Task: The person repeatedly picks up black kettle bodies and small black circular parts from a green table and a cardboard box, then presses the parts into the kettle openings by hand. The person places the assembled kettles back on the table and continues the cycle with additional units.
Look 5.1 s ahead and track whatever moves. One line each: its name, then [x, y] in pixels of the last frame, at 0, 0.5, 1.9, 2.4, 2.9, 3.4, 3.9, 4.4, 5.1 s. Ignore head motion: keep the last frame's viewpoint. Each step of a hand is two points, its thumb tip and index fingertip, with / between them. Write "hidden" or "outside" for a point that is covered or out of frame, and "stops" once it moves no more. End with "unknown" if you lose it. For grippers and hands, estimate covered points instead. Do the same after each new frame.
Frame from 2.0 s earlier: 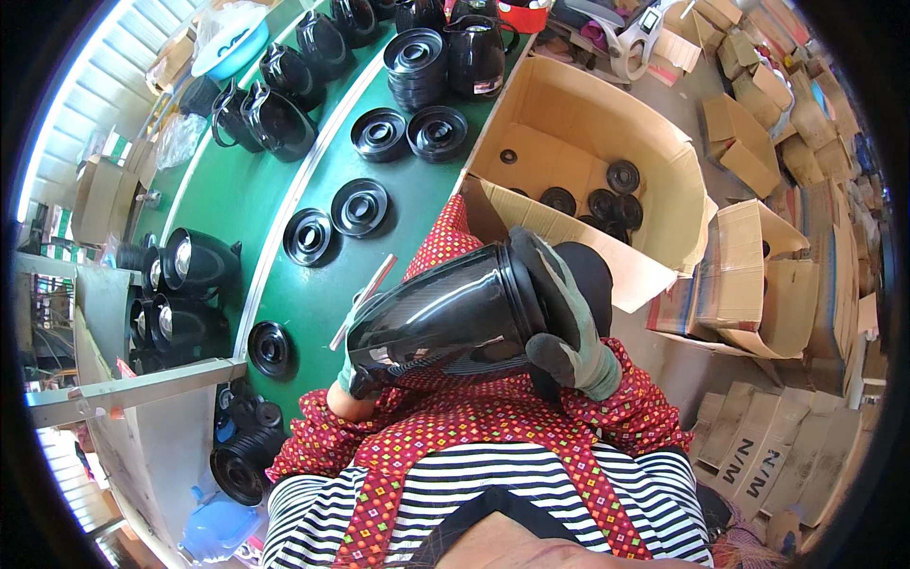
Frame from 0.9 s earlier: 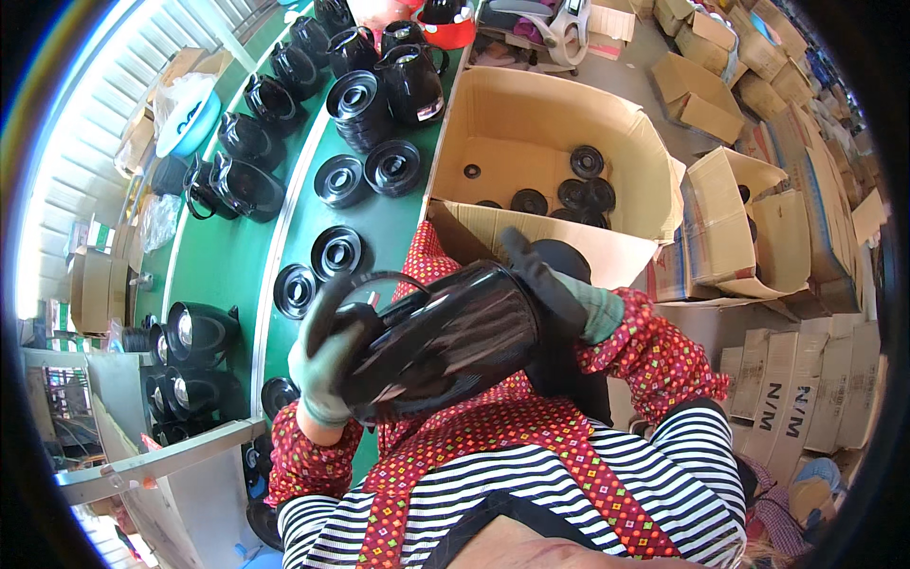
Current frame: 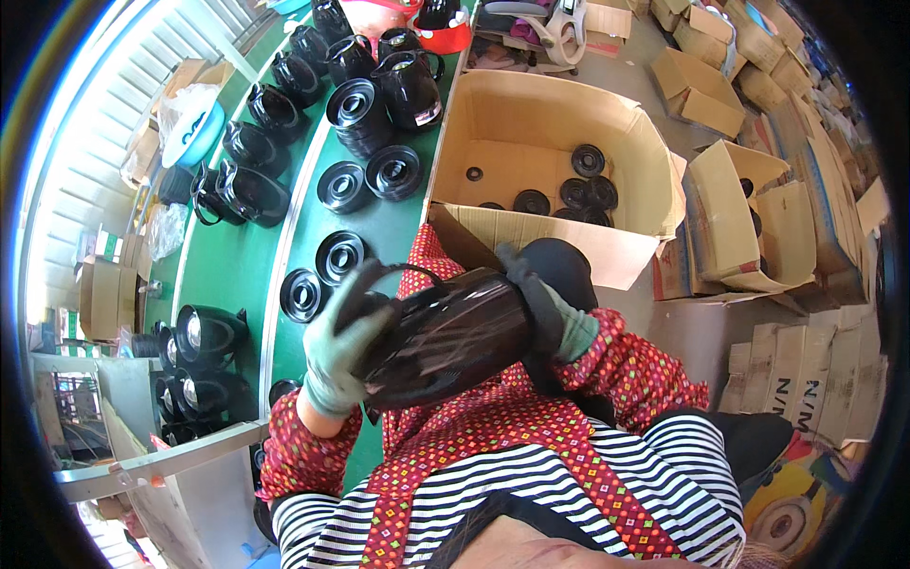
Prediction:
black kettle body: [444, 337] [433, 316] [495, 345] [471, 334] [490, 321] [482, 322] [475, 323] [467, 323] [471, 337]
black round base cap: hidden hidden [487, 287] [460, 298] [488, 302] [478, 300] [469, 297] [459, 295] [472, 299]
metal T-handle wrench: [358, 344] [358, 344] [358, 344] [358, 314] [429, 227] [439, 237] [448, 244] [454, 250] [360, 306]
left hand: [393, 328]/[375, 289] [387, 315]/[373, 280] [429, 387]/[420, 345] [361, 347]/[347, 313] [437, 296]/[451, 233] [511, 312]/[517, 302] [473, 267]/[457, 200] [455, 274]/[468, 240] [358, 326]/[348, 315]
right hand: [500, 247]/[463, 258] [503, 250]/[467, 248] [485, 267]/[482, 272] [477, 294]/[459, 281] [452, 242]/[443, 235] [472, 261]/[467, 256] [480, 289]/[464, 252] [495, 295]/[471, 236] [491, 342]/[486, 279]

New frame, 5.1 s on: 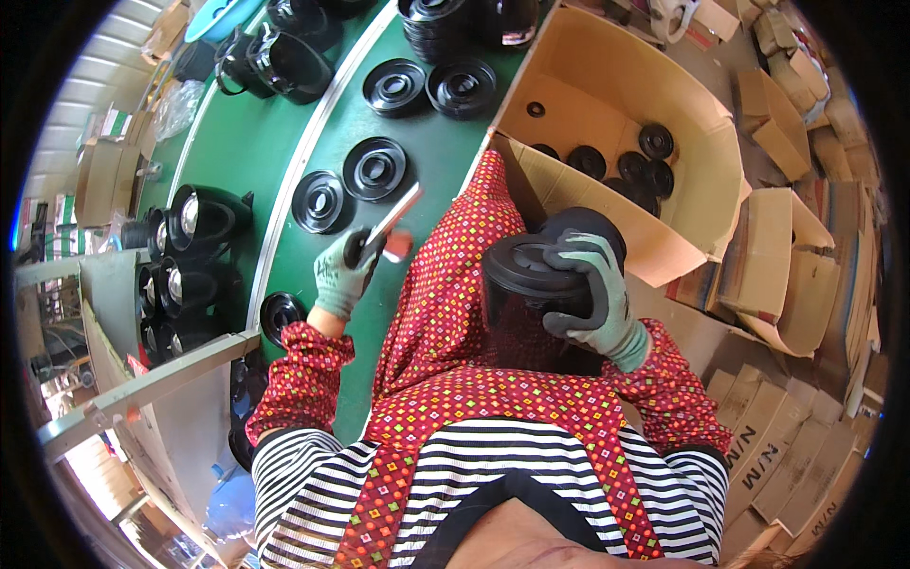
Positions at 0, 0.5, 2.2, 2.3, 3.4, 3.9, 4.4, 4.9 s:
black kettle body: [529, 320] [432, 226] [225, 118] stops
metal T-handle wrench: [390, 229] [311, 283] stops
black kettle body: [209, 218] [209, 218] [355, 239] [364, 250] [324, 310] [390, 236] [426, 278] [434, 308]
black round base cap: [375, 168] [375, 168] [375, 168] [375, 168] [404, 171] [459, 194] [564, 247] [531, 286]
left hand: [380, 248]/[371, 233] [417, 333]/[385, 262] [346, 330]/[325, 296] [353, 334]/[332, 299] [337, 296]/[343, 262] [395, 246]/[406, 212] [444, 287]/[450, 246] [430, 327]/[438, 281]
right hand: [538, 322]/[555, 252] [521, 128]/[476, 130] [348, 214]/[359, 178] [361, 222]/[363, 191] [409, 157]/[419, 141] [496, 213]/[455, 201] [598, 252]/[551, 199] [529, 364]/[535, 240]

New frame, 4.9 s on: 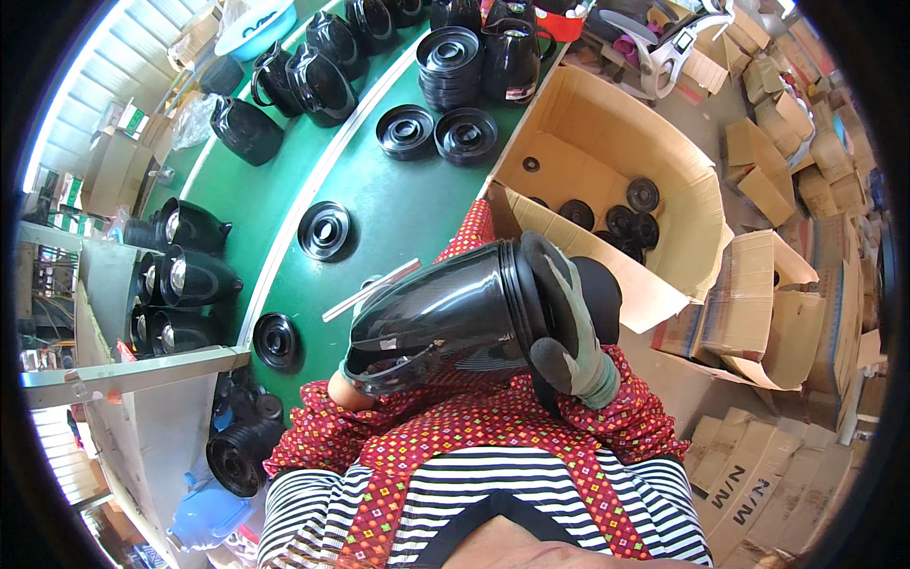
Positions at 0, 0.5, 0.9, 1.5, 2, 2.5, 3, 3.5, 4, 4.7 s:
black kettle body: [434, 316] [444, 309] [462, 304] [473, 324] [474, 328] [465, 306] [465, 311] [453, 325] [505, 312] [514, 365]
black round base cap: [523, 302] [541, 291] [555, 289] [556, 304] [566, 312] [566, 302] [567, 309] [574, 336] [561, 275] [511, 311]
left hand: [426, 340]/[436, 299] [429, 322]/[437, 285] [427, 305]/[408, 274] [421, 337]/[405, 288] [429, 342]/[406, 284] [424, 311]/[413, 267] [415, 292]/[417, 265] [413, 295]/[436, 280] [465, 345]/[496, 306] [350, 312]/[354, 272]
right hand: [522, 363]/[529, 252] [555, 350]/[548, 236] [560, 275]/[540, 231] [552, 254]/[502, 263] [563, 250]/[512, 250] [582, 273]/[538, 243] [567, 286]/[539, 234] [554, 370]/[566, 275] [553, 237]/[522, 238] [533, 308]/[528, 303]

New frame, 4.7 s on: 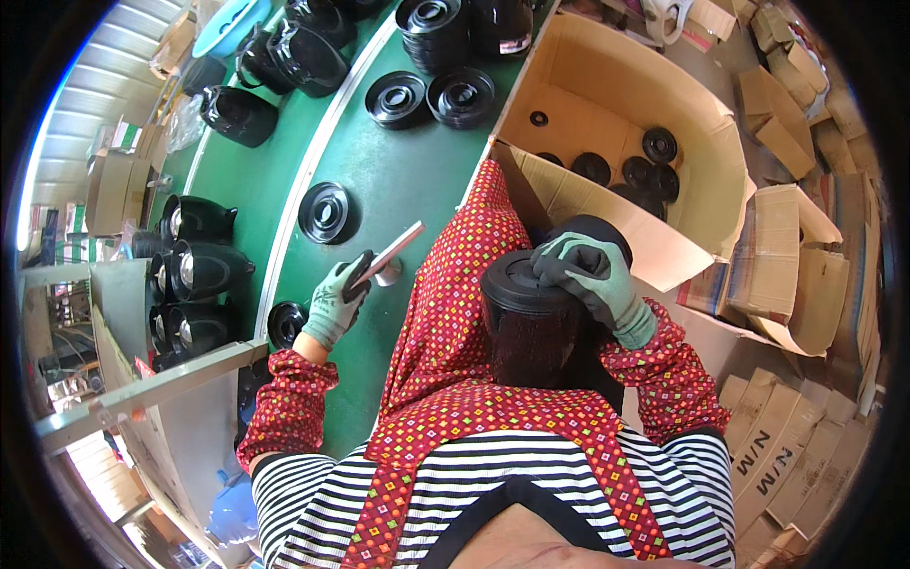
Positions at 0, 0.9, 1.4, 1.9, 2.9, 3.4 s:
metal T-handle wrench: [388, 257] [450, 254] [523, 252] [526, 249] [531, 244] hidden
black kettle body: [532, 339] [549, 345] [560, 349] [550, 344] [574, 324] hidden
black round base cap: [526, 282] [535, 304] [541, 319] [550, 306] [565, 294] hidden
left hand: [363, 291]/[362, 249] [592, 329]/[615, 278] [485, 332]/[493, 340] [528, 220]/[559, 151] [526, 315]/[546, 261] [536, 286]/[524, 184]
right hand: [550, 276]/[545, 271] [512, 215]/[496, 197] [526, 259]/[519, 231] [547, 252]/[523, 208] [531, 237]/[517, 211] [498, 236]/[487, 216]

